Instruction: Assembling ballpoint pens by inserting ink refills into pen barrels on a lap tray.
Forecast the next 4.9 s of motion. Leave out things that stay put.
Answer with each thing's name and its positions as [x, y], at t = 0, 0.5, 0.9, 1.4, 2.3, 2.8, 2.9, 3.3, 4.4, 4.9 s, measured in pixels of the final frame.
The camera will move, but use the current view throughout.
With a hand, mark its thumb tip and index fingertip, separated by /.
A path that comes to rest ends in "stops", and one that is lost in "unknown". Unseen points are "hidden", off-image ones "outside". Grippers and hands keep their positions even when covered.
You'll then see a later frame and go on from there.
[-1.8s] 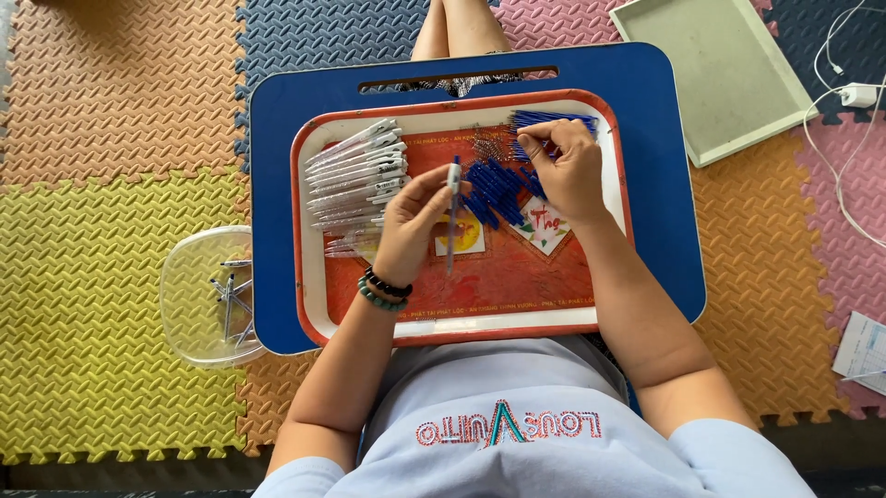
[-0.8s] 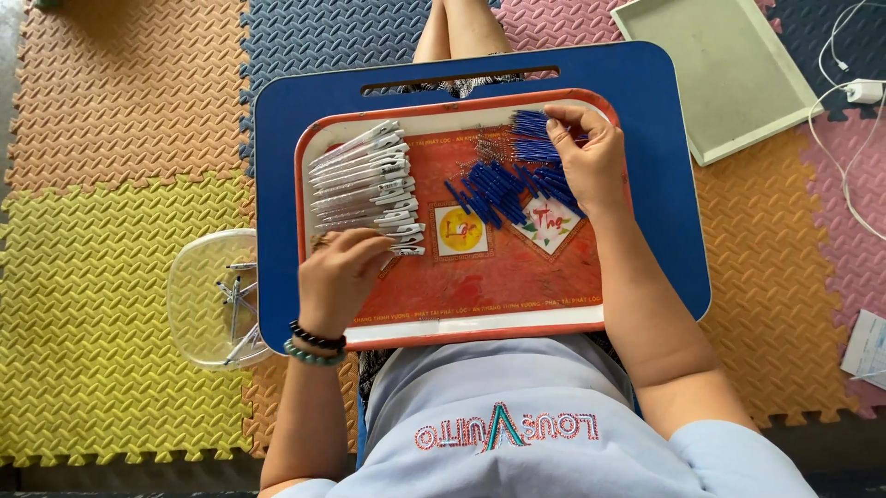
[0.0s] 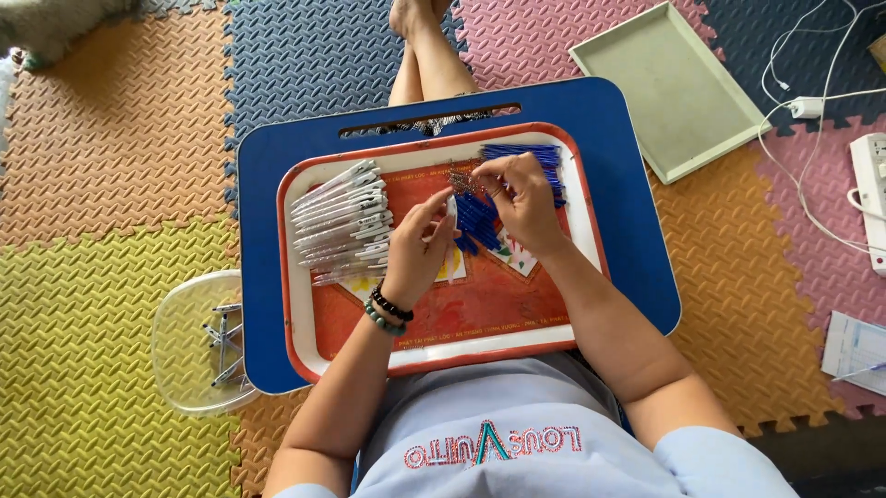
clear pen barrel with white clip: [450, 221] [450, 253] [450, 255] [450, 256] [451, 252] [450, 259] [450, 256] [445, 256] [456, 267] [458, 264]
blue ink refill: hidden hidden hidden hidden hidden [519, 177] [518, 174] [483, 195] [491, 180] [483, 182]
left hand: [446, 220]/[449, 192] [450, 235]/[444, 203] [451, 236]/[446, 203] [449, 237]/[452, 207] [445, 232]/[448, 199] [444, 233]/[449, 200] [444, 233]/[449, 199] [440, 231]/[438, 194] [466, 249]/[469, 212] [465, 248]/[470, 213]
right hand: [481, 175]/[474, 175] [459, 199]/[455, 200] [460, 198]/[455, 199] [457, 206]/[453, 195] [523, 177]/[525, 172] [522, 177]/[528, 175] [521, 173]/[530, 172] [485, 198]/[494, 187] [495, 170]/[495, 148] [483, 183]/[495, 143]

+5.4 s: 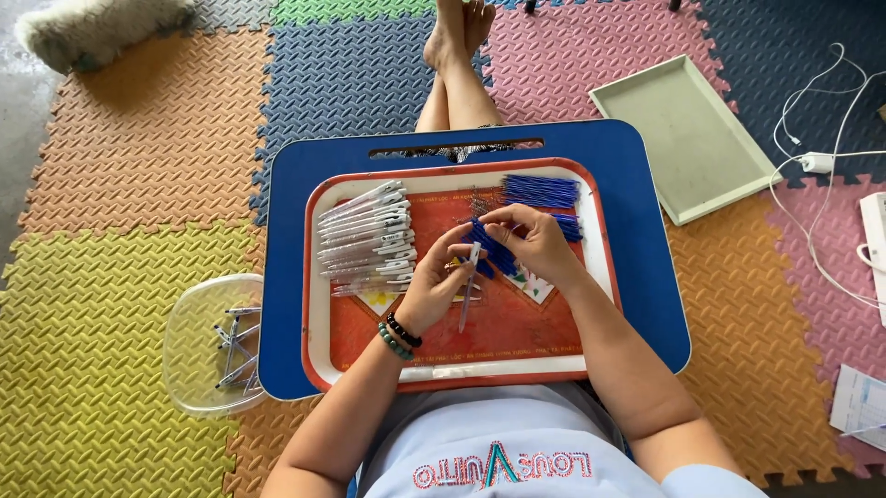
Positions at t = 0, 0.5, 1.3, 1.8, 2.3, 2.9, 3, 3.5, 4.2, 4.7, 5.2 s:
clear pen barrel with white clip: [468, 285] [468, 280] [466, 280] [465, 282] [467, 282] [475, 286] [476, 286] [476, 286] [472, 286] [453, 273] [216, 286]
blue pen plunger: hidden hidden [481, 243] [486, 228] [482, 229] [490, 234] [490, 236] [488, 233] [486, 235] [456, 220] [211, 269]
left hand: [467, 262]/[468, 223] [461, 259]/[468, 223] [462, 257]/[464, 225] [463, 257]/[463, 224] [465, 260]/[468, 228] [481, 270]/[483, 236] [482, 268]/[484, 235] [477, 259]/[480, 241] [473, 256]/[478, 243] [448, 244]/[448, 216] [227, 295]/[206, 267]
right hand: [483, 231]/[482, 223] [485, 254]/[487, 240] [488, 249]/[493, 242] [487, 228]/[487, 225] [488, 231]/[489, 223] [494, 218]/[493, 208] [492, 221]/[494, 212] [493, 221]/[491, 223] [486, 232]/[487, 236] [526, 192]/[526, 189] [524, 214]/[528, 210]

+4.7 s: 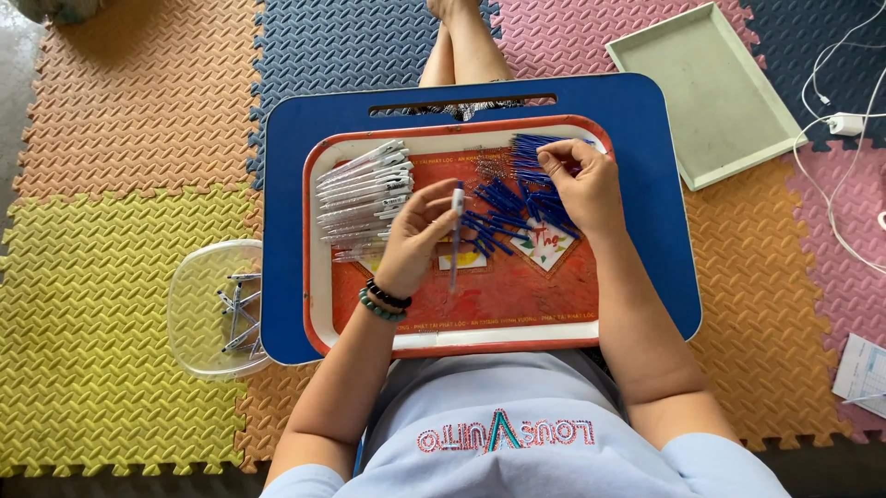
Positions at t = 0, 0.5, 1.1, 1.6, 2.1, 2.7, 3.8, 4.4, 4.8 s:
clear pen barrel with white clip: [455, 242] [209, 255] hidden hidden hidden hidden hidden hidden hidden
blue pen plunger: [460, 185] [202, 237] hidden hidden hidden hidden hidden hidden hidden
clear pen barrel with white clip: hidden hidden hidden [393, 242] [391, 240] [486, 246] stops
left hand: [451, 211]/[451, 181] [221, 264]/[197, 235] [381, 251]/[385, 242] [400, 254]/[405, 247] [403, 242]/[411, 225] [483, 221]/[481, 195] stops
right hand: [534, 156]/[534, 152] [531, 180]/[535, 175] [527, 177]/[529, 175] [513, 173]/[508, 171] [502, 177]/[496, 173] [489, 185]/[493, 173] [488, 195]/[490, 193] [533, 162]/[529, 153] [557, 160]/[560, 156]

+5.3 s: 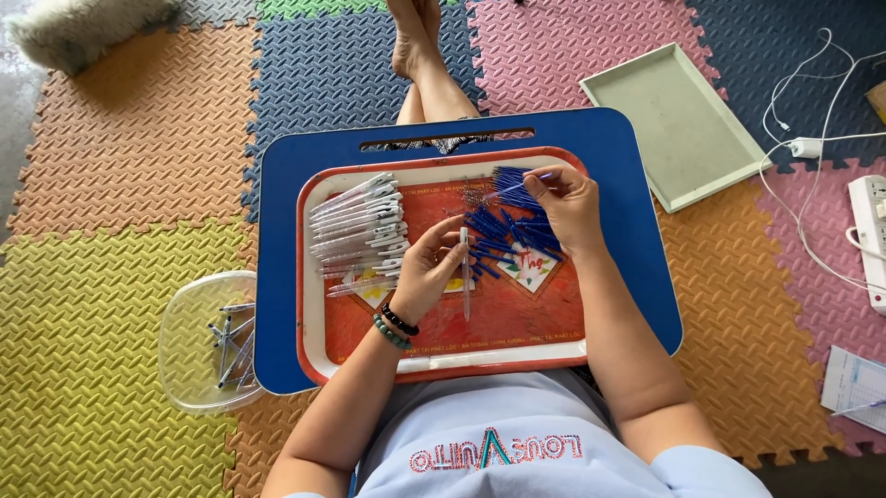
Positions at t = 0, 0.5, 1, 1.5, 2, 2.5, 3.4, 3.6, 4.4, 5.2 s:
blue ink refill: [519, 185] [505, 202] [505, 205] [493, 221] [482, 231] hidden hidden hidden hidden hidden
blue pen plunger: hidden hidden hidden hidden hidden hidden [535, 232] [508, 222] [493, 207] [483, 211]
left hand: [462, 243]/[460, 215] [474, 254]/[474, 227] [479, 258]/[480, 233] [483, 260]/[485, 235] [476, 256]/[478, 231] [468, 249]/[468, 216] [468, 250]/[469, 224] [469, 249]/[466, 216] [470, 252]/[471, 227] [470, 252]/[470, 231]
right hand: [523, 179]/[527, 175] [516, 184]/[516, 169] [514, 184]/[514, 165] [499, 197]/[506, 168] [481, 218]/[483, 214] [521, 223]/[521, 209] [542, 237]/[537, 231] [512, 227]/[505, 220] [493, 203]/[489, 180] [474, 227]/[480, 187]

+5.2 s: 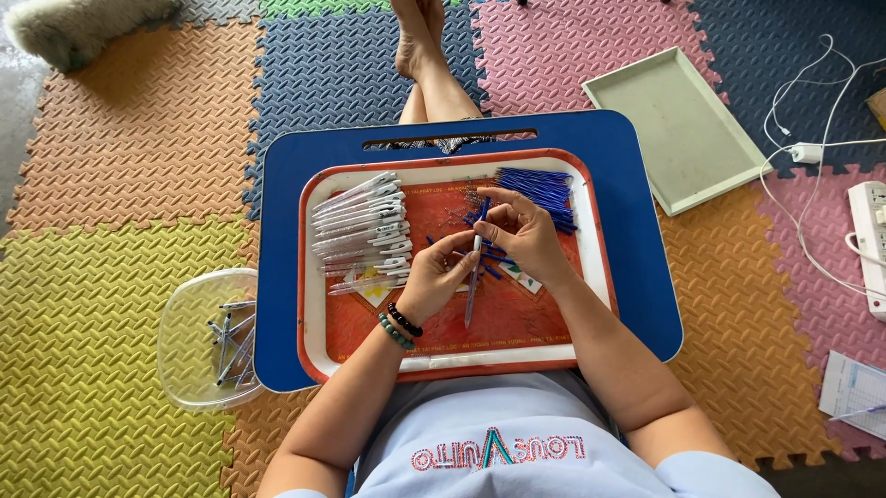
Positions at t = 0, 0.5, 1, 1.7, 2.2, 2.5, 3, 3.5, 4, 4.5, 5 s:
clear pen barrel with white clip: [473, 278] [471, 276] [469, 279] [466, 277] [479, 259] [480, 259] [480, 259] [478, 256] [480, 260] [476, 254] [239, 261]
blue pen plunger: [485, 212] [483, 214] [482, 225] [479, 228] [500, 210] [501, 211] [500, 212] [496, 211] [497, 214] [493, 208] [236, 236]
left hand: [472, 253]/[471, 231] [473, 251]/[472, 238] [475, 252]/[474, 240] [473, 249]/[471, 238] [480, 263]/[482, 245] [479, 266]/[484, 248] [479, 265]/[483, 247] [477, 261]/[481, 246] [478, 262]/[483, 248] [472, 259]/[475, 242] [250, 282]/[235, 270]
right hand: [476, 228]/[482, 188] [476, 226]/[478, 193] [479, 223]/[478, 201] [476, 230]/[476, 197] [504, 199]/[502, 182] [503, 200]/[499, 190] [506, 197]/[496, 199] [500, 199]/[490, 206] [501, 203]/[493, 212] [502, 199]/[493, 203] [472, 228]/[470, 230]

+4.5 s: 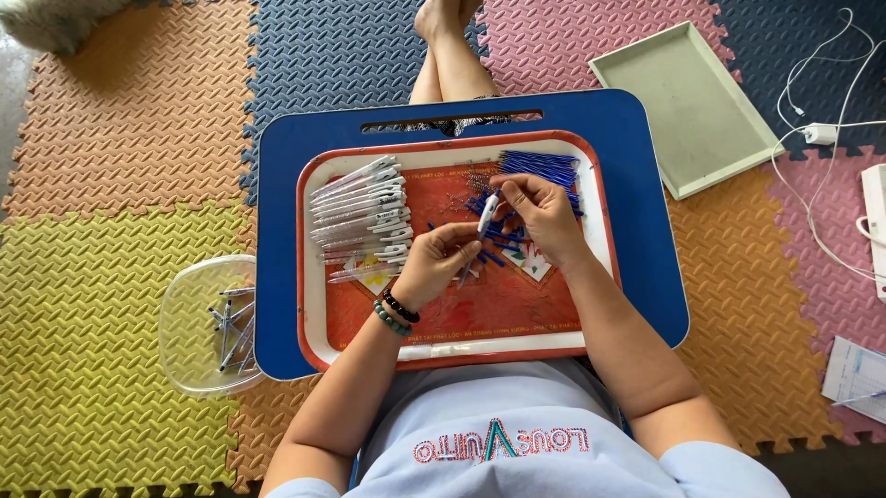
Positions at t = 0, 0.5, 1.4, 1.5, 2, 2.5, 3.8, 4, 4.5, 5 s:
clear pen barrel with white clip: [479, 239] [235, 245] hidden hidden hidden hidden hidden hidden hidden hidden
blue pen plunger: [497, 191] [231, 218] hidden hidden hidden hidden hidden hidden hidden hidden
clear pen barrel with white clip: hidden [379, 270] [391, 270] [393, 273] [413, 263] [479, 248] [465, 250] [466, 250] [467, 251] [472, 260]
left hand: [475, 244]/[478, 226] [247, 265]/[232, 253] [387, 273]/[386, 264] [384, 274]/[386, 268] [424, 268]/[424, 253] [482, 244]/[483, 222] [465, 247]/[450, 191] [465, 247]/[451, 194] [469, 247]/[455, 196] [474, 257]/[469, 211]
right hand: [507, 182]/[498, 186] [475, 211]/[473, 214] [509, 179]/[509, 172] [510, 180]/[511, 173] [511, 181]/[516, 173] [497, 194]/[503, 188] [534, 186]/[537, 184] [534, 186]/[539, 186] [530, 179]/[518, 171] [511, 187]/[509, 179]

